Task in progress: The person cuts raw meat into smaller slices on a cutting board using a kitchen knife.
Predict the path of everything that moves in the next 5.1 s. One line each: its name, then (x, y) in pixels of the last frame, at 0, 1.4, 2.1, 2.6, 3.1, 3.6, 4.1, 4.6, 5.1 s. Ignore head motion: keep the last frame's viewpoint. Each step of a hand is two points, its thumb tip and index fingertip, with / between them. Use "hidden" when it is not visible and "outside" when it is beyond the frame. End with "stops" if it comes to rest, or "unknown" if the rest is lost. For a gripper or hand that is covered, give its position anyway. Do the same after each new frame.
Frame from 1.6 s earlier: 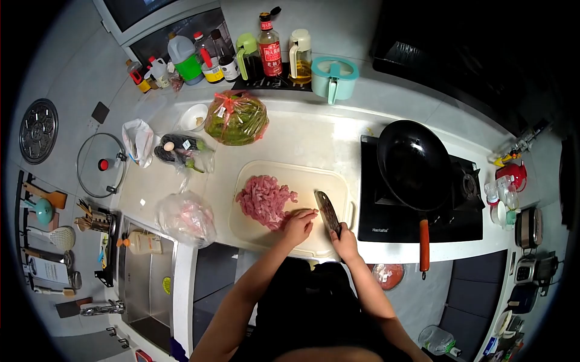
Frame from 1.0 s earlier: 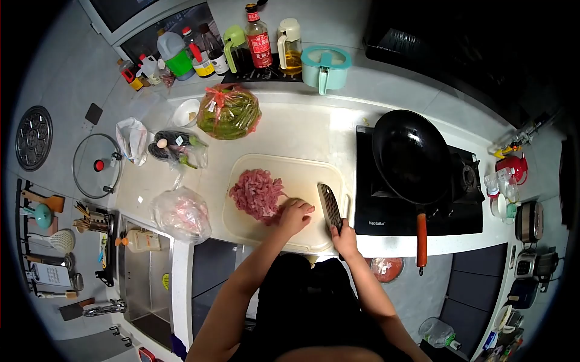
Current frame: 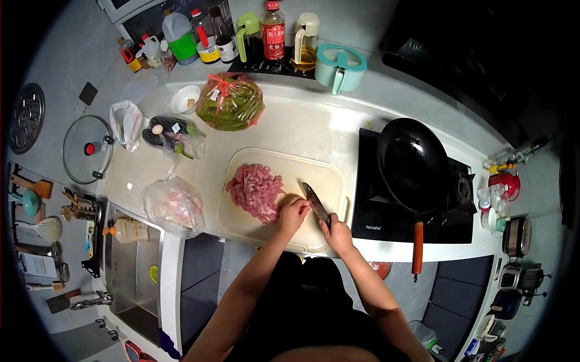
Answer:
kitchen knife: (317, 205) (306, 198) (313, 211) (319, 199) (302, 201) (312, 211) (301, 195) (306, 215) (307, 198)
piece of raw meat: (304, 207) (299, 210) (301, 212) (298, 212) (296, 212) (298, 216) stops
left hand: (308, 206)/(307, 204) (304, 209)/(303, 207) (302, 209)/(303, 208) (302, 213)/(301, 210) (299, 212)/(299, 210) (298, 212)/(298, 209) (297, 215)/(297, 212) stops
right hand: (320, 221)/(330, 219) (310, 215)/(320, 217) (317, 226)/(327, 226) (320, 217)/(329, 219) (305, 219)/(316, 215) (316, 228)/(325, 226) (302, 218)/(313, 214) (315, 234)/(324, 228) (307, 214)/(315, 215)

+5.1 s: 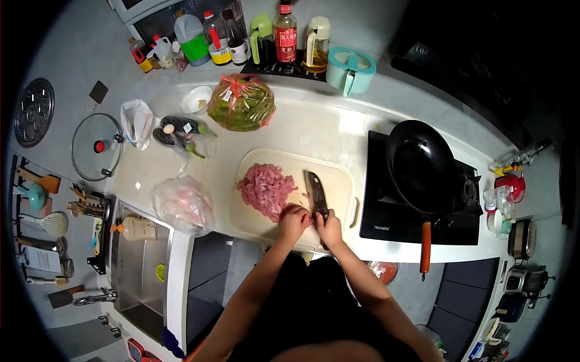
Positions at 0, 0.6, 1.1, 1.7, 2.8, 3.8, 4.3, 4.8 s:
kitchen knife: (318, 197) (326, 213) (315, 211) (321, 204) (316, 219) (314, 219) (321, 200) (317, 216)
right hand: (318, 213)/(326, 215) (330, 231)/(339, 229) (323, 230)/(332, 225) (325, 222)/(333, 221) (322, 238)/(332, 236) (322, 237)/(331, 232) (318, 218)/(323, 218) (323, 234)/(329, 229)

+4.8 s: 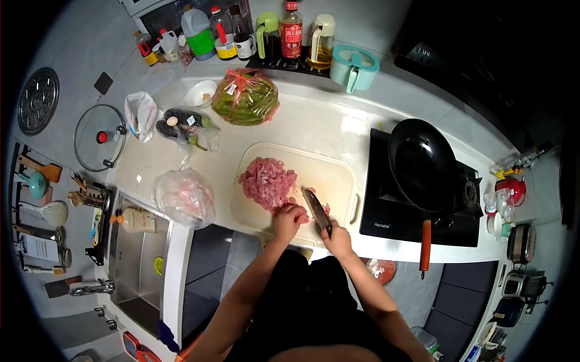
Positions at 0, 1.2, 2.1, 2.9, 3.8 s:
kitchen knife: (318, 211) (332, 200) (320, 192) (308, 192) (327, 204)
left hand: (304, 215)/(302, 213) (311, 210)/(312, 206) (309, 211)/(310, 209) (306, 213)/(306, 210) (302, 182)/(305, 179)
right hand: (323, 229)/(329, 224) (333, 218)/(338, 220) (319, 209)/(327, 210) (312, 210)/(321, 207) (328, 223)/(332, 225)

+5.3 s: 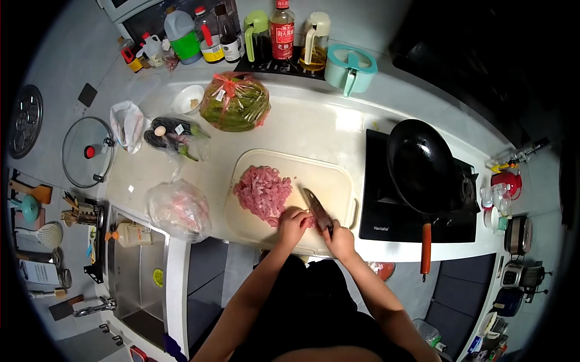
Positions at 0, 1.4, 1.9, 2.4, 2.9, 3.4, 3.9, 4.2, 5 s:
kitchen knife: (319, 212) (320, 198) (313, 220) (319, 209) (304, 214) (313, 221) (305, 201) (318, 205) (301, 206)
piece of raw meat: (307, 222) (304, 223) (302, 223) (302, 223) (299, 222) (298, 223) stops
left hand: (307, 218)/(307, 215) (306, 220)/(305, 218) (303, 221)/(302, 220) (302, 221)/(301, 219) (301, 221)/(299, 221) (301, 222)/(300, 220) stops
right hand: (325, 229)/(332, 226) (320, 215)/(325, 216) (321, 238)/(329, 235) (324, 226)/(330, 223) (311, 232)/(320, 228) (320, 237)/(328, 234) (308, 216)/(316, 210) (321, 222)/(324, 222) (305, 226)/(314, 216)

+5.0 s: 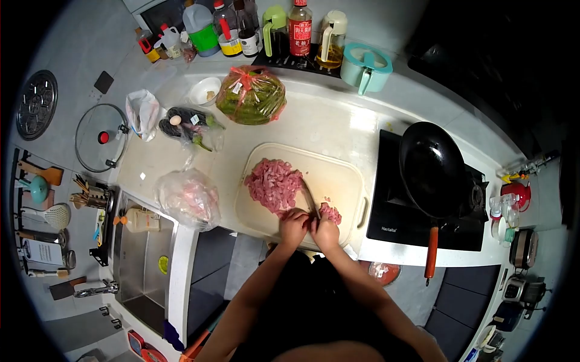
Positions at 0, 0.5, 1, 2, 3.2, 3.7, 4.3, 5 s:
kitchen knife: (311, 201) (317, 220) (325, 204) (314, 218) (302, 218) (316, 228) (338, 203) (337, 206)
piece of raw meat: (304, 220) (301, 223) (297, 219) (298, 223) (297, 226) (283, 219) (282, 218) (298, 178)
left hand: (308, 221)/(308, 218) (306, 220)/(305, 219) (304, 223)/(306, 220) (302, 221)/(300, 219) (300, 224)/(300, 222) (287, 220)/(287, 218) (284, 218)/(283, 216) (304, 181)/(302, 178)
right hand: (314, 221)/(323, 212) (328, 238)/(335, 236) (326, 221)/(335, 210) (323, 234)/(330, 230) (310, 234)/(318, 231) (329, 242)/(334, 238) (345, 221)/(349, 216) (338, 224)/(342, 222)

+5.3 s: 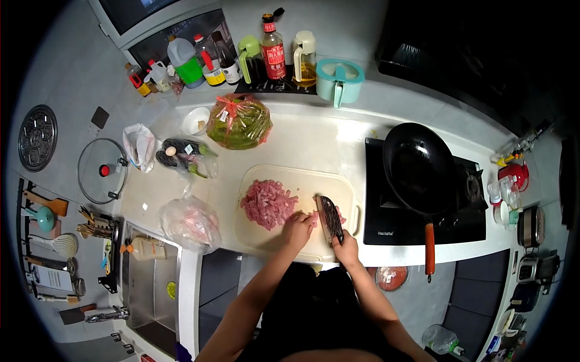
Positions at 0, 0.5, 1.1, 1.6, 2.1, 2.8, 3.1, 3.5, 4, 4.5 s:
kitchen knife: (331, 219) (325, 220) (324, 203) (315, 220) (323, 220) (324, 211) (317, 226) (315, 206) (315, 228) (310, 208)
piece of raw meat: (311, 219) (310, 222) (308, 222) (308, 224) (310, 226) (307, 226) (305, 228) stops
left hand: (311, 224)/(314, 216) (314, 222)/(313, 221) (314, 225)/(315, 222) (313, 227)/(312, 226) (311, 227)/(311, 226) (309, 229)/(309, 228) (308, 228)/(307, 227) (309, 230)/(309, 227) (306, 230)/(304, 229) (305, 231)/(305, 229)
right hand: (333, 237)/(338, 236) (334, 237)/(340, 234) (326, 219)/(332, 214) (327, 237)/(335, 234) (331, 235)/(338, 230) (327, 228)/(332, 226) (327, 243)/(334, 240) (318, 221)/(324, 219) (325, 245)/(333, 241) (314, 227)/(321, 225)

